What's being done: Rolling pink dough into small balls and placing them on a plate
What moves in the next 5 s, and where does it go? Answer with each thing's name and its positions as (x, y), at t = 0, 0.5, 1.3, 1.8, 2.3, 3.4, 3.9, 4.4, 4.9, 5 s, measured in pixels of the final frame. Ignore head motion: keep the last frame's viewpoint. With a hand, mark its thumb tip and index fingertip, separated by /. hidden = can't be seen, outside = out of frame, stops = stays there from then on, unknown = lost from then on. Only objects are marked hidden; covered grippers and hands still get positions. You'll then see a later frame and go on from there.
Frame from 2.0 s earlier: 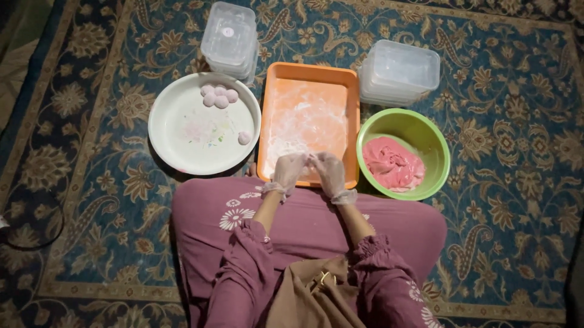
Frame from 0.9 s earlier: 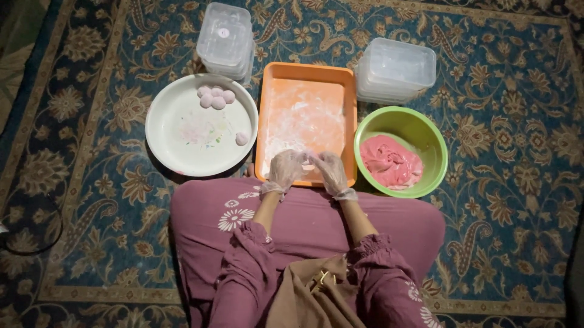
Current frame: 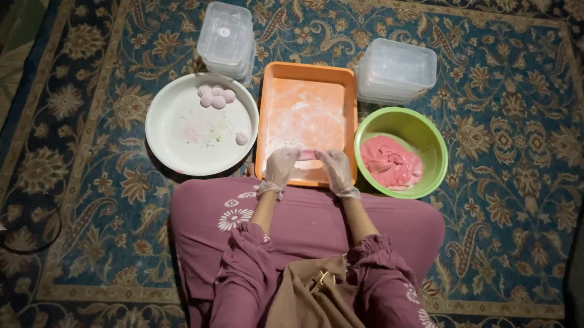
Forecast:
left hand: (299, 152)/(299, 157) (290, 147)/(287, 156) (304, 154)/(301, 154) (308, 165)/(311, 152) (313, 162)/(312, 160) (285, 147)/(285, 161) (307, 155)/(305, 164) (309, 166)/(304, 160) (300, 145)/(302, 143) (306, 151)/(307, 146)
right hand: (318, 153)/(321, 160) (334, 146)/(338, 155) (309, 162)/(305, 160) (310, 153)/(311, 160) (305, 153)/(302, 153) (332, 148)/(334, 158) (300, 159)/(305, 157) (305, 157)/(305, 157) (318, 149)/(315, 144) (318, 147)/(316, 145)

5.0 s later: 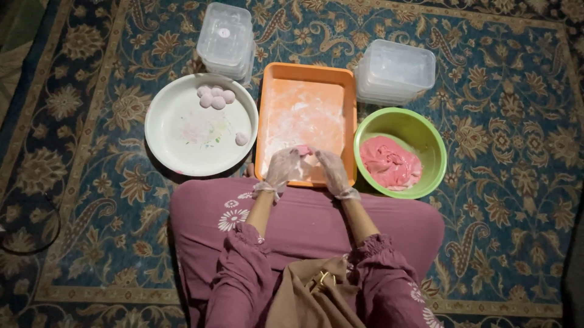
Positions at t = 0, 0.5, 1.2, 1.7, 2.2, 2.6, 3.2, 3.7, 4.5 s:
left hand: (306, 152)/(307, 147) (298, 149)/(299, 153) (302, 155)/(302, 157) (310, 161)/(309, 157) (304, 155)/(301, 158) (300, 153)/(295, 157) (305, 154)/(303, 156) (308, 160)/(308, 156) (299, 161)/(297, 155)
right hand: (318, 148)/(316, 146) (324, 143)/(323, 148) (303, 158)/(301, 150) (309, 153)/(309, 150) (320, 151)/(321, 153) (313, 153)/(316, 158) (310, 151)/(311, 167) (311, 153)/(312, 153) (327, 147)/(331, 153)

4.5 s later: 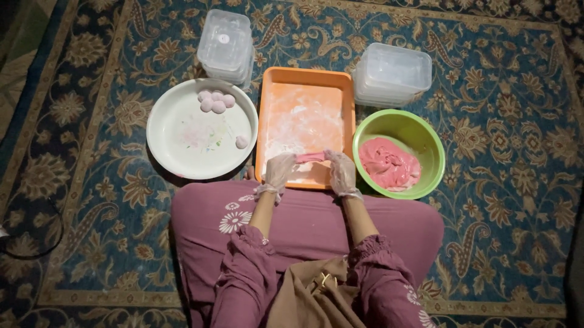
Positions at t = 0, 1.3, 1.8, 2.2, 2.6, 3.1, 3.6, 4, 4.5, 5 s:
small piece of pink dough: (310, 158) (302, 154) (306, 156) (309, 156) (310, 159) (300, 150) (303, 154) (300, 154) (307, 156) (307, 159)
left hand: (298, 164)/(295, 158) (309, 159)/(308, 151) (304, 157)/(305, 149) (304, 165)/(304, 157) (314, 166)/(309, 157) (304, 154)/(302, 148) (306, 152)/(306, 148) (315, 160)/(309, 156) (309, 157)/(310, 154) (308, 158)/(310, 154)
right hand: (325, 149)/(328, 155) (311, 157)/(308, 153) (301, 153)/(303, 151) (304, 156)/(308, 154) (307, 158)/(312, 157) (302, 161)/(297, 153) (312, 155)/(310, 148) (305, 157)/(302, 152) (326, 151)/(321, 148) (304, 161)/(305, 157)

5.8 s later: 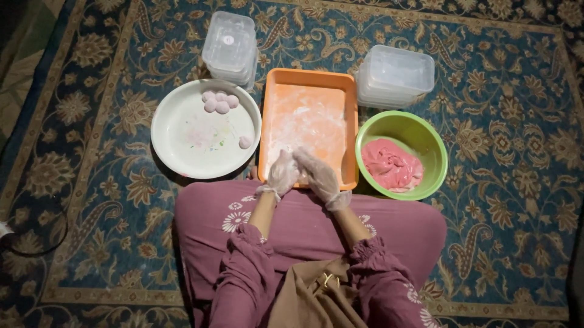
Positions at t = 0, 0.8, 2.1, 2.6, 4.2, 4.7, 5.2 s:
left hand: (288, 144)/(306, 153) (279, 145)/(283, 149) (293, 158)/(296, 152) (279, 155)/(269, 149) (288, 165)/(285, 149) (283, 162)/(275, 147) (255, 159)/(275, 138)
right hand: (299, 170)/(294, 152) (311, 164)/(310, 163) (312, 166)/(304, 158) (299, 171)/(289, 152) (289, 172)/(279, 160) (271, 184)/(269, 166) (285, 174)/(278, 159)

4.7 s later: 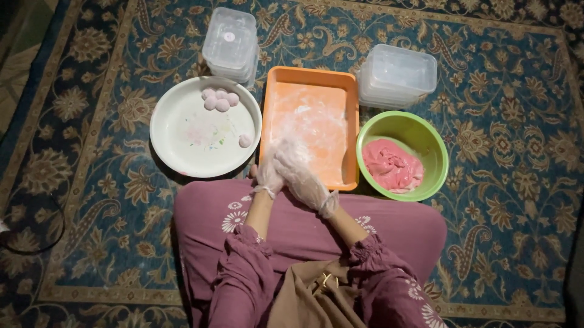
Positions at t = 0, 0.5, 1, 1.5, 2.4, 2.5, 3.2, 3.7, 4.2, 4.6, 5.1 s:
small piece of pink dough: hidden hidden hidden hidden (295, 155) (298, 156) (310, 159) (311, 159) (312, 158) (309, 158) (307, 158)
left hand: (282, 161)/(274, 146) (254, 158)/(274, 137) (250, 156)/(273, 141) (295, 159)/(286, 145) (301, 158)/(292, 139) (303, 161)/(296, 142) (312, 162)/(310, 155) (306, 158)/(305, 156) (312, 156)/(304, 149) (311, 162)/(313, 156) (308, 155)/(307, 151)
right hand: (270, 183)/(268, 165) (284, 173)/(277, 158) (279, 173)/(273, 156) (286, 169)/(281, 153) (302, 160)/(298, 151) (300, 159)/(298, 150) (315, 151)/(313, 157) (316, 156)/(314, 157) (320, 150)/(320, 156) (317, 152)/(316, 158) (312, 159)/(311, 161)

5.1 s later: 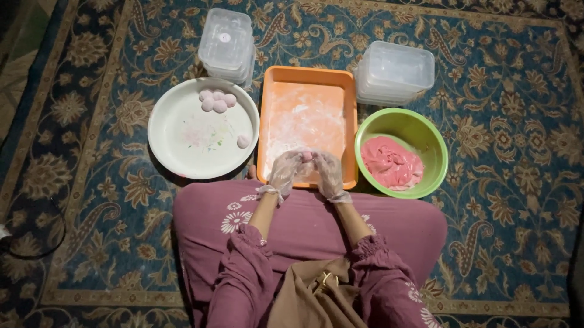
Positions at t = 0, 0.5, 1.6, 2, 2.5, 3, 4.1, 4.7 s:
left hand: (308, 153)/(306, 149) (304, 153)/(302, 144) (298, 152)/(301, 146) (309, 153)/(311, 148) (296, 160)/(294, 160) (307, 157)/(307, 153) (303, 158)/(306, 151) (297, 163)/(308, 155)
right hand: (311, 157)/(310, 159) (304, 156)/(302, 154) (312, 150)/(310, 151) (310, 149)/(310, 150) (297, 156)/(303, 160) (308, 157)/(306, 156) (299, 161)/(305, 146) (294, 164)/(298, 154)

